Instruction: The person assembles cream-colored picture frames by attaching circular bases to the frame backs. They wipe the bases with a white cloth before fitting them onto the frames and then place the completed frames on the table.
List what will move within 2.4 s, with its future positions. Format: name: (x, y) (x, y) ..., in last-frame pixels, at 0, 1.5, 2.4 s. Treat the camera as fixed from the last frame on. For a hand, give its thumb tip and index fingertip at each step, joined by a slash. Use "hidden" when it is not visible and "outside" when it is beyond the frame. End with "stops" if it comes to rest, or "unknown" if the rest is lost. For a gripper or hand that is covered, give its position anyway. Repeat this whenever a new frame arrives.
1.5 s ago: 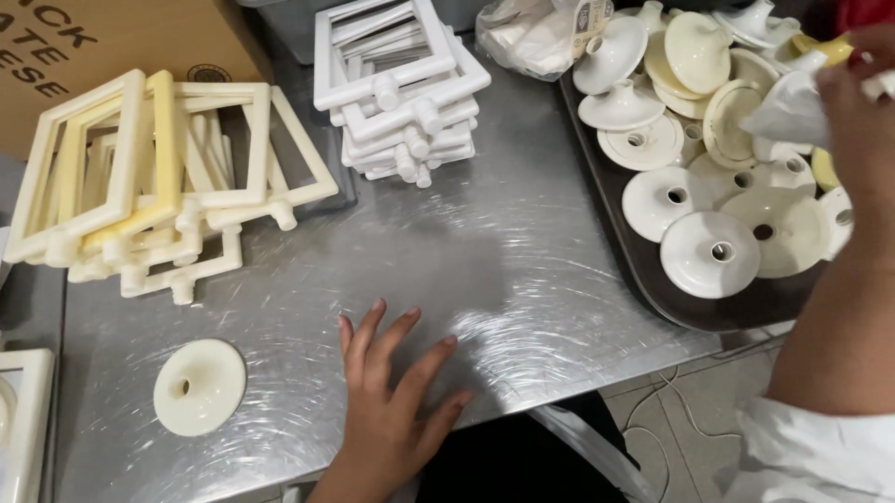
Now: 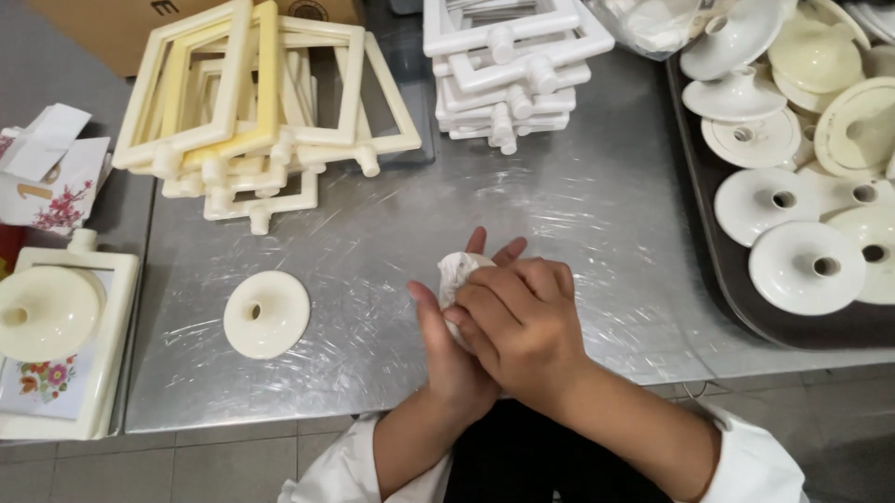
white wiping cloth: (461, 274) (492, 288) (542, 258)
cream circular base: (459, 316) (508, 342) (508, 308)
left hand: (417, 282)/(485, 234) (455, 277)/(521, 237) (462, 270)/(501, 268)
right hand: (454, 303)/(460, 299) (504, 309)/(497, 301) (527, 276)/(538, 261)

